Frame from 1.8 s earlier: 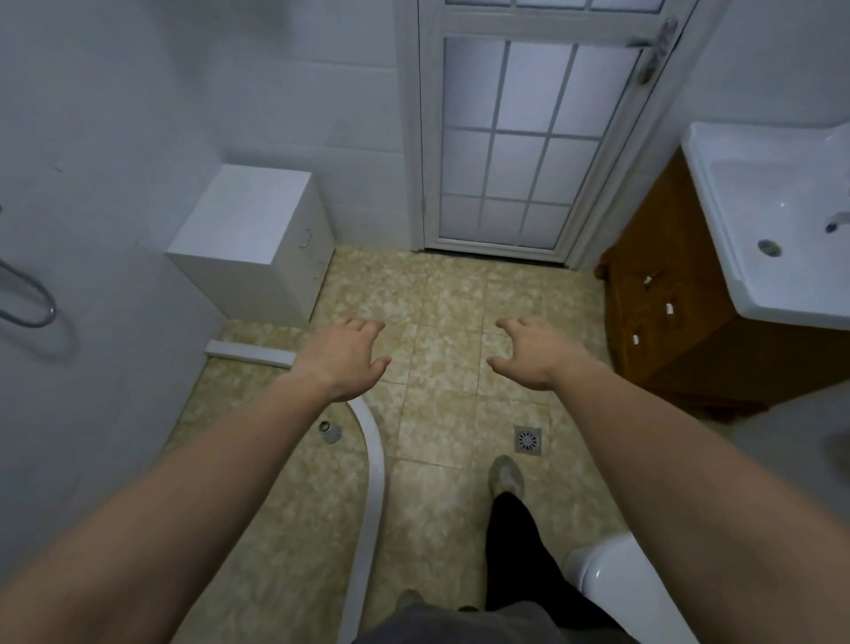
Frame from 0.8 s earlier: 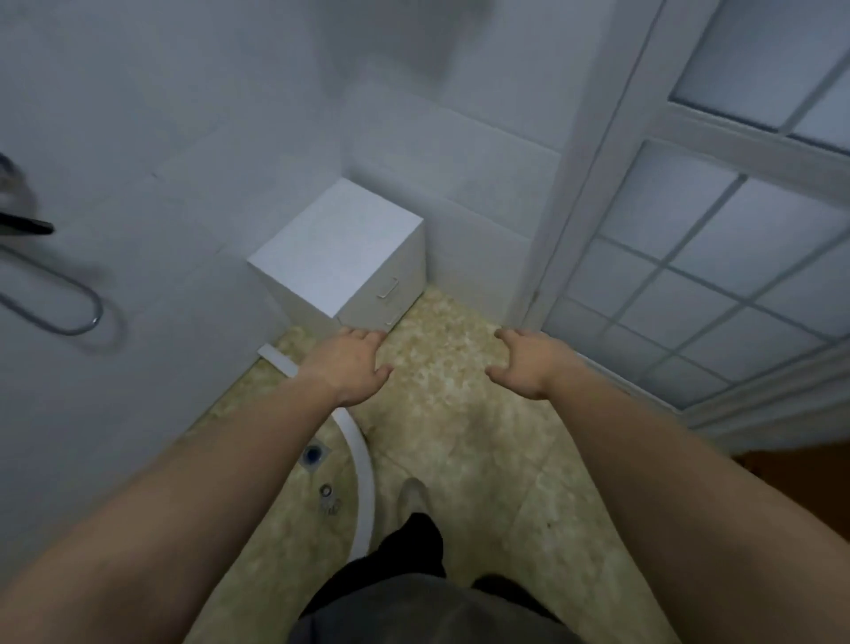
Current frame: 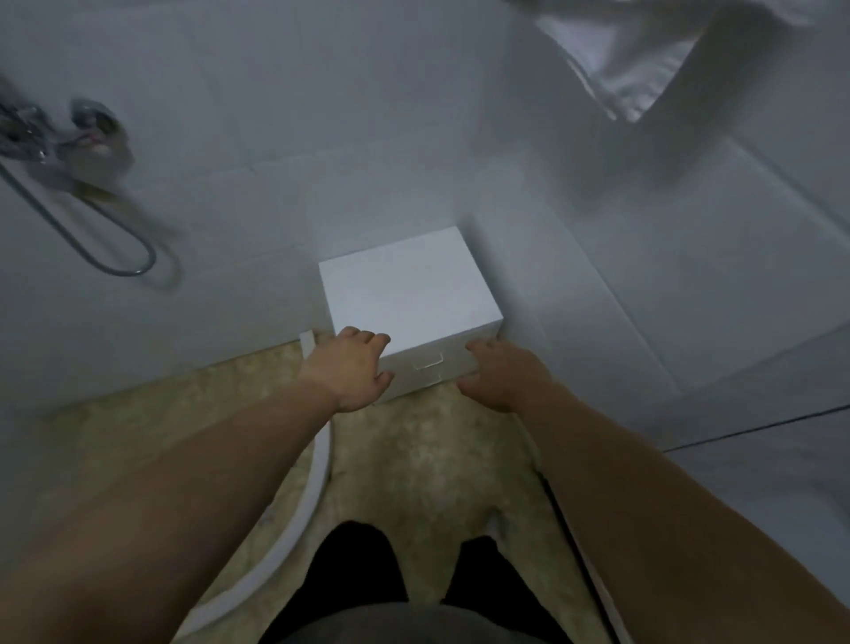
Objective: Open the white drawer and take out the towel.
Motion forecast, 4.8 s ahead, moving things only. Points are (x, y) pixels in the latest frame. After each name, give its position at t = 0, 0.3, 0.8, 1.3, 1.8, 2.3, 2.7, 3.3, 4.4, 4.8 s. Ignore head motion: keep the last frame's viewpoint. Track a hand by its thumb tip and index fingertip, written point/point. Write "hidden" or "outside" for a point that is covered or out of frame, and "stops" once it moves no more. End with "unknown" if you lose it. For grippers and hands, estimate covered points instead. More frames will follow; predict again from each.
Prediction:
white hand towel: hidden hidden hidden hidden hidden hidden (416, 367) (416, 367) (434, 381) (435, 387)
second white hand towel: hidden hidden hidden hidden hidden hidden (446, 350) (446, 350) (473, 359) (465, 365)
left hand: (392, 368)/(384, 334) (401, 362)/(388, 337) (377, 349)/(369, 332) (400, 350)/(394, 331) (398, 341)/(395, 320) (398, 341)/(394, 320) (398, 342)/(395, 320) (402, 368)/(397, 345) (432, 395)/(422, 359) (433, 397)/(425, 368)
right hand: (456, 379)/(469, 341) (457, 377)/(466, 343) (414, 368)/(420, 346) (411, 376)/(417, 355) (409, 380)/(414, 362) (403, 382)/(411, 368) (415, 408)/(420, 387) (423, 397)/(424, 390) (441, 395)/(442, 356) (437, 391)/(436, 373)

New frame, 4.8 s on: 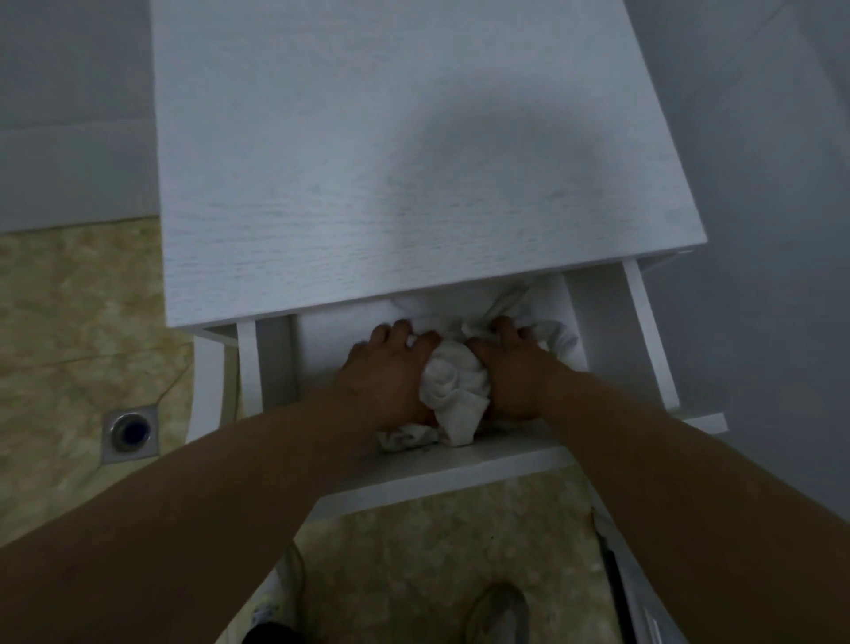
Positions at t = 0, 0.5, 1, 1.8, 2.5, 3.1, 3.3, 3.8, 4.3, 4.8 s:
white drawer: (471, 451) (471, 451) (471, 451) (462, 413) (461, 330) (440, 313) stops
white hand towel: (452, 385) (497, 344) (411, 75) (360, 76) (360, 76) (360, 76) (360, 76) (391, 100) (441, 31) hidden
second white hand towel: (531, 340) (535, 321) (511, 52) (520, 78) (520, 78) (520, 78) (520, 78) (512, 62) (526, 34) hidden
left hand: (444, 415)/(434, 334) (494, 346)/(470, 238) (379, 113)/outside (416, 233)/(391, 146) (406, 230)/(390, 144) (381, 193)/(381, 136) (356, 71)/outside (401, 98)/(350, 29) (470, 51)/outside unknown
right hand: (458, 411)/(457, 346) (530, 388)/(513, 287) (501, 118)/outside (476, 483)/(460, 323) (455, 337)/(487, 197) (463, 232)/(502, 153) (463, 127)/(541, 25) (400, 149)/(451, 54) (485, 92)/(509, 28) unknown

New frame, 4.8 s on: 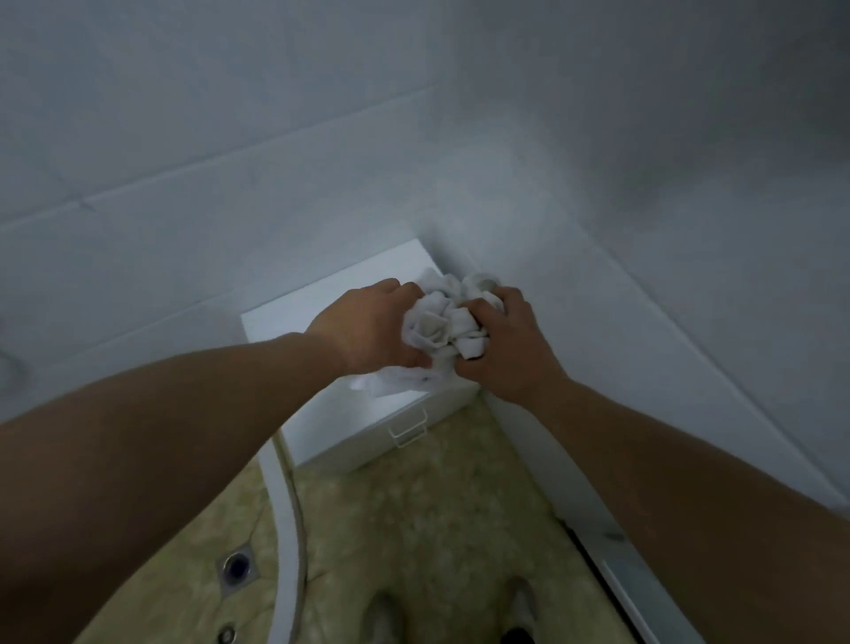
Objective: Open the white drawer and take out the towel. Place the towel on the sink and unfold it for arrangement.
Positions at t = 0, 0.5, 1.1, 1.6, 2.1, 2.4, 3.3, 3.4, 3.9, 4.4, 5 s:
white hand towel: (428, 329) outside hidden hidden hidden hidden hidden hidden hidden hidden hidden
second white hand towel: (471, 308) outside hidden hidden hidden hidden hidden hidden hidden hidden hidden
left hand: (442, 359)/(427, 302) outside unknown
right hand: (458, 359)/(463, 319) outside unknown

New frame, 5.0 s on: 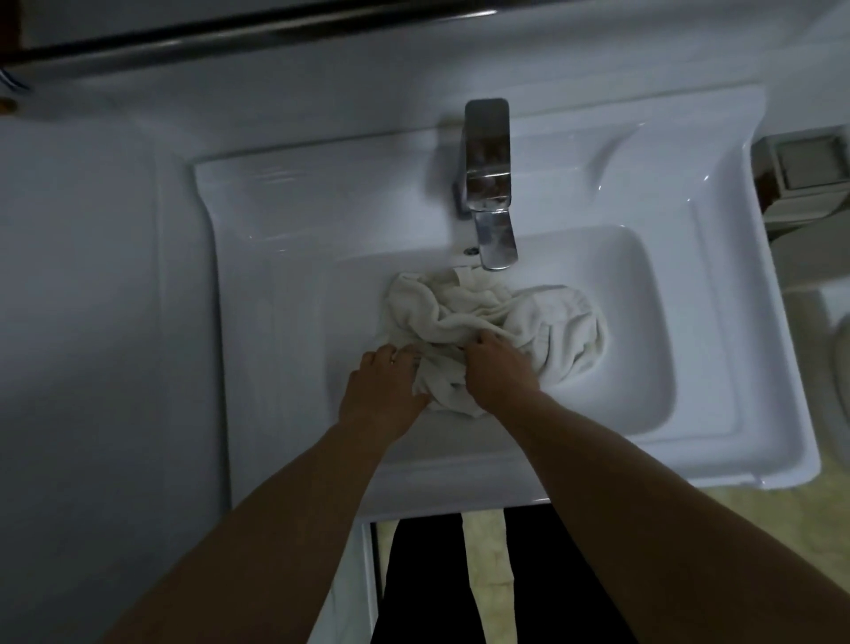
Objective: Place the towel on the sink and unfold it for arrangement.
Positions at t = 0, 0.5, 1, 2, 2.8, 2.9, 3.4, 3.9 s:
white hand towel: (445, 339) (476, 358) (487, 332) (622, 231) hidden hidden (532, 235) hidden
left hand: (431, 389)/(409, 342) (460, 359)/(430, 285) (533, 61)/(475, 115) unknown
right hand: (470, 365)/(465, 351) (464, 302)/(466, 289) outside unknown

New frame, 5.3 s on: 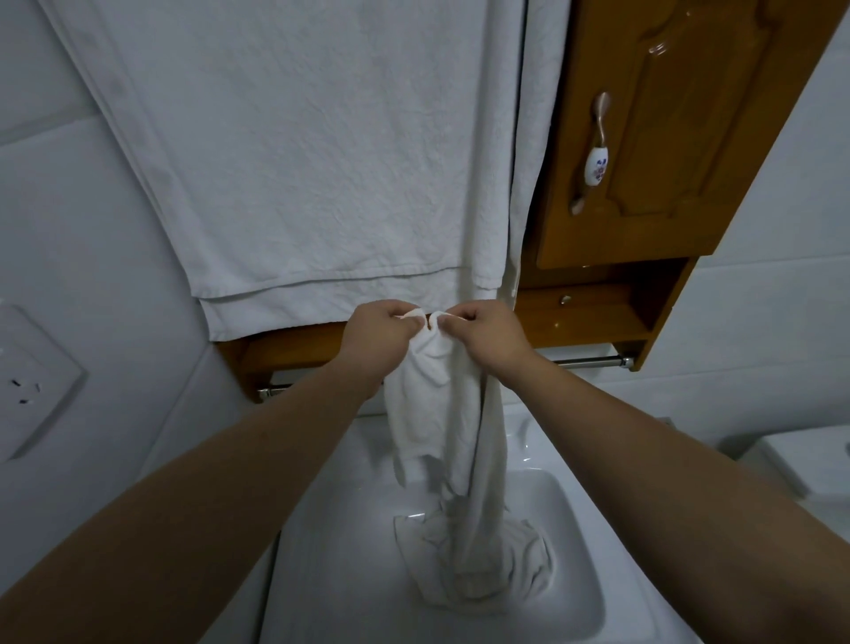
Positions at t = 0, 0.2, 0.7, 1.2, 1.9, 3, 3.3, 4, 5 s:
white hand towel: (449, 418) (452, 417) (423, 415) (426, 404) (462, 436) (426, 419) (445, 443) (465, 466) (447, 463)
left hand: (423, 316)/(425, 312) (445, 317)/(444, 318) (391, 288)/(394, 293) (338, 294)/(337, 304) (470, 358)/(461, 356) (307, 329)/(300, 347) (364, 361)/(348, 353) (485, 393)/(460, 391) (430, 322)/(423, 307)
right hand: (440, 313)/(437, 319) (429, 314)/(433, 323) (428, 336)/(432, 345) (479, 369)/(495, 380) (452, 337)/(454, 349) (525, 399)/(544, 420) (525, 376)/(540, 403) (470, 387)/(461, 385) (454, 356)/(448, 340)

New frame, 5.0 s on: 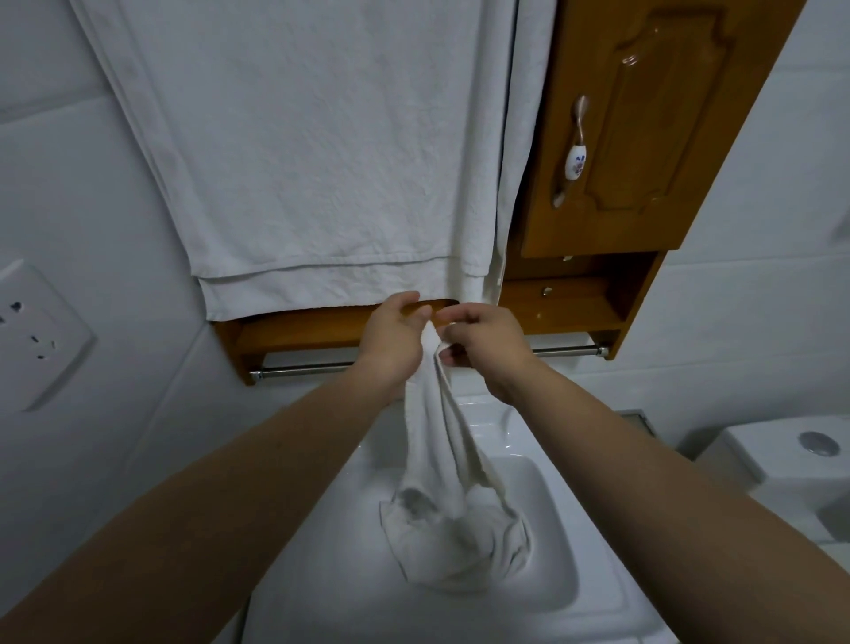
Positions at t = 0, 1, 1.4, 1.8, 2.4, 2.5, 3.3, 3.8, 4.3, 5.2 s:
white hand towel: (436, 432) (450, 434) (446, 432) (448, 449) (454, 420) (461, 421) (485, 414) (494, 427) (453, 427) (420, 446)
left hand: (422, 302)/(416, 289) (439, 339)/(429, 303) (450, 338)/(439, 301) (443, 353)/(445, 297) (456, 351)/(455, 338) (460, 364)/(459, 356) (484, 403)/(494, 398) (447, 398)/(456, 395) (424, 382)/(427, 379) (414, 379)/(423, 379)
right hand: (444, 333)/(438, 319) (445, 341)/(445, 333) (445, 348)/(446, 341) (445, 363)/(438, 345) (461, 318)/(458, 317) (463, 319)/(459, 317) (461, 313)/(456, 310) (520, 299)/(521, 294) (502, 331)/(500, 331) (430, 422)/(420, 401)

